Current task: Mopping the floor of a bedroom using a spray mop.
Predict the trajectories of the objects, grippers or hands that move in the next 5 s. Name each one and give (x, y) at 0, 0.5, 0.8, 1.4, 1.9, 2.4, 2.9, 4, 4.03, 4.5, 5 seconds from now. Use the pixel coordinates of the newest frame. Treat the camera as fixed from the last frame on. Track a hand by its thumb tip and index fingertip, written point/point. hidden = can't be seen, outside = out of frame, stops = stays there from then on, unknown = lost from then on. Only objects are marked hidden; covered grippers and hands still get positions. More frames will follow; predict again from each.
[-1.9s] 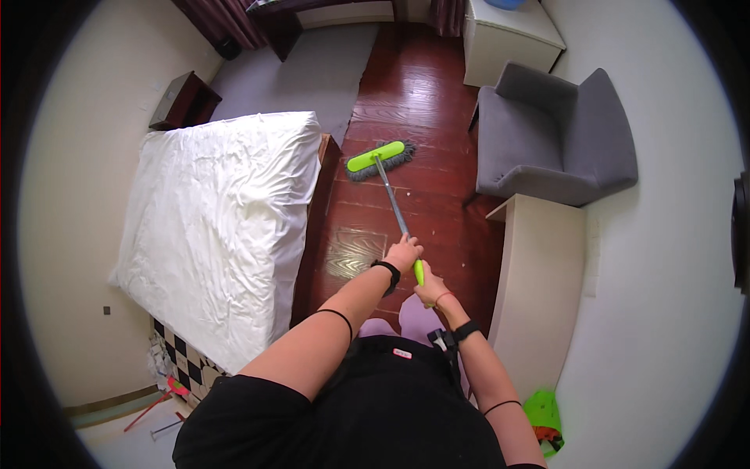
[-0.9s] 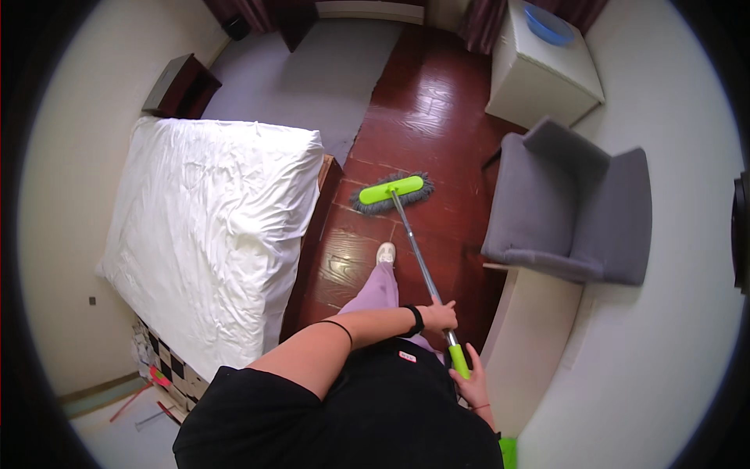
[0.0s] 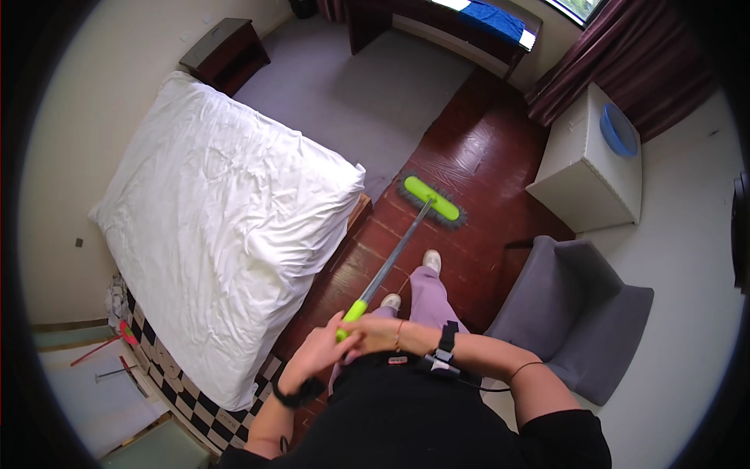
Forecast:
green flat mop with metal pole: (396, 252) (419, 217) (476, 159) (462, 178) (506, 152) (527, 141) (560, 174) (541, 92) (542, 92) (526, 117) (530, 113)
left hand: (356, 337)/(339, 312) (377, 303)/(362, 295) (451, 216)/(442, 206) (396, 160)/(391, 144) (469, 100)/(464, 91) (516, 102)/(516, 99) (538, 140)/(539, 136) (543, 108)/(535, 102) (543, 109)/(535, 103) (519, 135)/(512, 124) (523, 127)/(516, 120)
right hand: (341, 323)/(338, 333) (380, 261)/(380, 265) (450, 186)/(449, 190) (412, 187)/(409, 192) (469, 152)/(468, 154) (518, 157)/(517, 159) (540, 183)/(538, 187) (524, 103)/(525, 108) (525, 104)/(527, 110) (502, 128)/(501, 145) (509, 126)/(508, 135)

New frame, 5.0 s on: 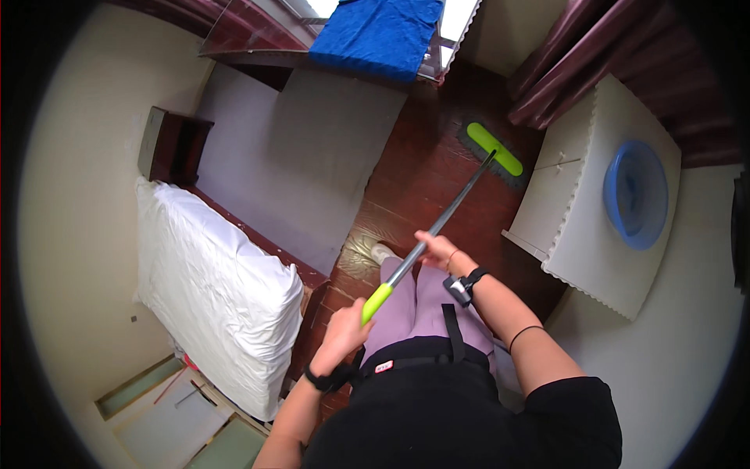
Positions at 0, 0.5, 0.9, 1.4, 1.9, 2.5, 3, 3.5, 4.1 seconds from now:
green flat mop with metal pole: (444, 217) (421, 227) (334, 271) (291, 239) (286, 215) (343, 128) (276, 192) (267, 251) (325, 303)
left hand: (372, 320)/(363, 310) (340, 312)/(337, 303) (257, 355)/(253, 351) (268, 346)/(260, 343) (243, 312)/(238, 311) (304, 174)/(303, 170) (244, 257)/(238, 258) (304, 323)/(297, 333) (389, 389)/(387, 398)
right hand: (417, 233)/(417, 246) (414, 230)/(421, 243) (338, 279)/(343, 284) (306, 249)/(314, 252) (294, 237)/(304, 239) (366, 113)/(371, 118) (301, 187)/(303, 186) (298, 267)/(307, 254) (365, 318)/(372, 315)

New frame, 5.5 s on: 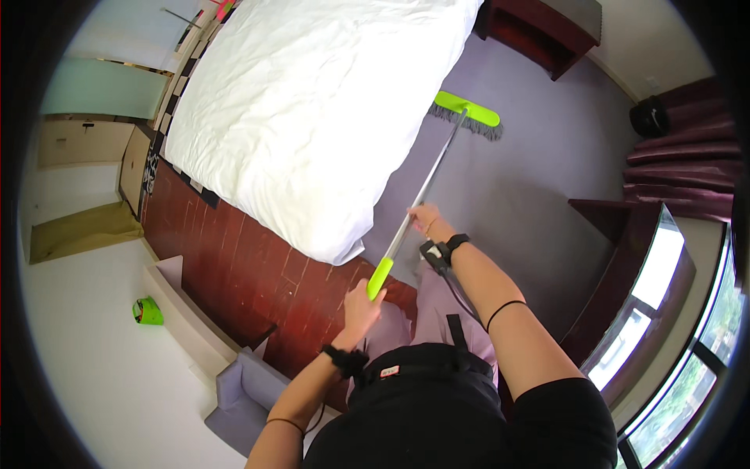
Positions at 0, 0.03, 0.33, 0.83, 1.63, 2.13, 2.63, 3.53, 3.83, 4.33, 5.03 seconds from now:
green flat mop with metal pole: (425, 185) (428, 179) (428, 168) (421, 186) (485, 66) (495, 53) (572, 78) (605, 87) (603, 69) (603, 60) (640, 95)
left hand: (384, 293)/(371, 295) (389, 284)/(377, 287) (391, 268)/(376, 268) (358, 309)/(347, 310) (457, 125)/(439, 125) (455, 98)/(451, 82) (524, 37)/(530, 36) (578, 51)/(578, 41) (570, 51)/(566, 38) (573, 35)/(566, 24) (613, 48)/(611, 43)
right hand: (406, 211)/(408, 214) (408, 204)/(411, 206) (405, 199)/(404, 202) (377, 239)/(377, 240) (458, 97)/(456, 101) (463, 77)/(466, 88) (537, 85)/(534, 90) (569, 89)/(567, 90) (567, 67)/(567, 70) (571, 56)/(571, 60) (615, 90)/(612, 90)

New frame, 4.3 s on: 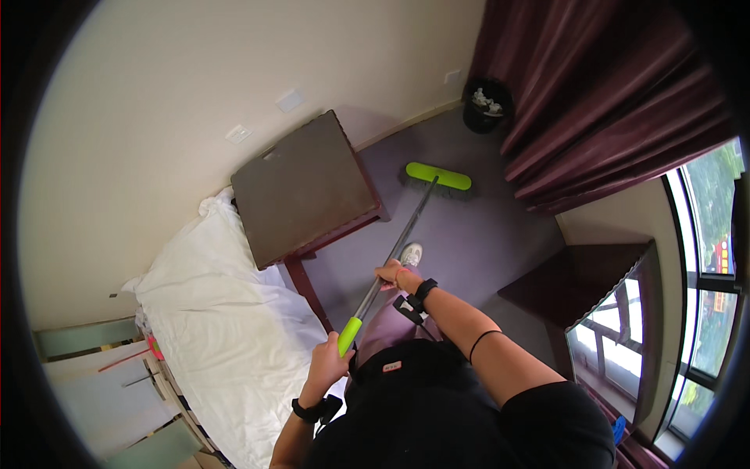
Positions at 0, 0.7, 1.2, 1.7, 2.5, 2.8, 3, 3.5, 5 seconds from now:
green flat mop with metal pole: (398, 244) (464, 193) (497, 218) (463, 254) (429, 420) (427, 412) (426, 397) (435, 424) outside
left hand: (355, 354)/(339, 345) (390, 258)/(383, 244) (414, 233)/(417, 218) (331, 254)/(340, 231) (400, 381)/(407, 384) (401, 380)/(415, 380) (394, 360)/(411, 356) (444, 379)/(457, 380) (462, 468)/(471, 466)
right hand: (374, 272)/(378, 277) (437, 211)/(436, 215) (471, 223)/(468, 225) (429, 239)/(423, 244) (426, 390)/(422, 387) (428, 377)/(424, 372) (425, 360)/(421, 355) (440, 393)/(440, 389) (460, 454)/(457, 450)

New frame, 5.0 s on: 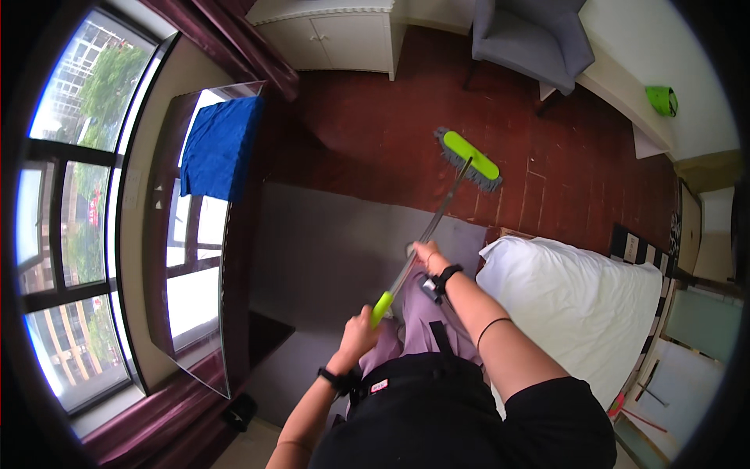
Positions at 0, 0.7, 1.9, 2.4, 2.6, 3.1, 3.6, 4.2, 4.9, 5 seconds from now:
green flat mop with metal pole: (431, 227) (385, 230) (379, 114) (302, 87) (319, 94) (365, 78) (314, 70) (441, 66) (463, 31) (455, 22)
left hand: (382, 325)/(370, 316) (364, 359)/(345, 348) (413, 166)/(426, 154) (336, 109)/(337, 105) (358, 120)/(357, 120) (420, 109)/(420, 111) (345, 91)/(347, 91) (491, 115)/(492, 114) (470, 70)/(473, 71) (459, 55)/(465, 53)
right hand: (413, 242)/(413, 248) (364, 266)/(372, 262) (436, 185)/(438, 174) (345, 106)/(348, 105) (374, 114)/(376, 108) (439, 81)/(438, 77) (360, 75)/(360, 72) (542, 92)/(533, 78) (483, 65)/(489, 63) (471, 45)/(476, 50)

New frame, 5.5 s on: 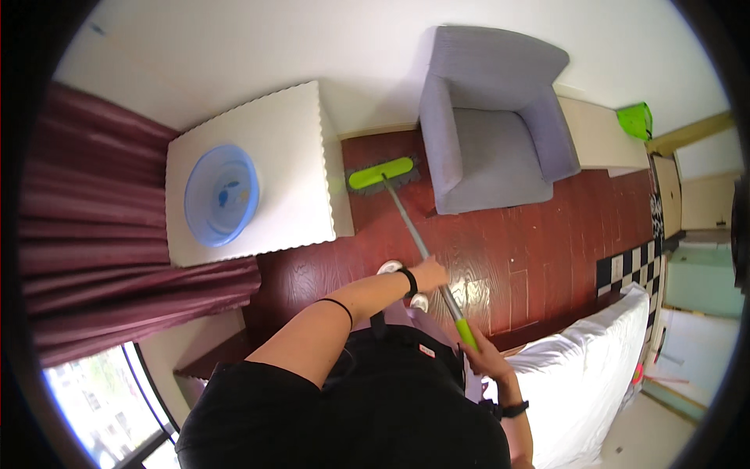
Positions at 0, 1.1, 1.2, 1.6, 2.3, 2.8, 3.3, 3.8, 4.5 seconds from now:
green flat mop with metal pole: (421, 246) (486, 327) (496, 318) (508, 266) (532, 335) (563, 349) (601, 274) (596, 226) (625, 318)
left hand: (435, 287)/(440, 280) (463, 368)/(464, 368) (475, 348)/(479, 350) (485, 283)/(501, 284) (500, 353)/(505, 352) (534, 359)/(537, 361) (576, 287)/(580, 290) (572, 243)/(577, 241) (605, 347)/(606, 348)
right hand: (464, 348)/(470, 327) (461, 431)/(470, 421) (481, 417)/(492, 405) (498, 334)/(508, 320) (517, 427)/(527, 417) (542, 424)/(546, 419) (598, 341)/(602, 333) (599, 285)/(601, 276) (632, 379)/(632, 375)

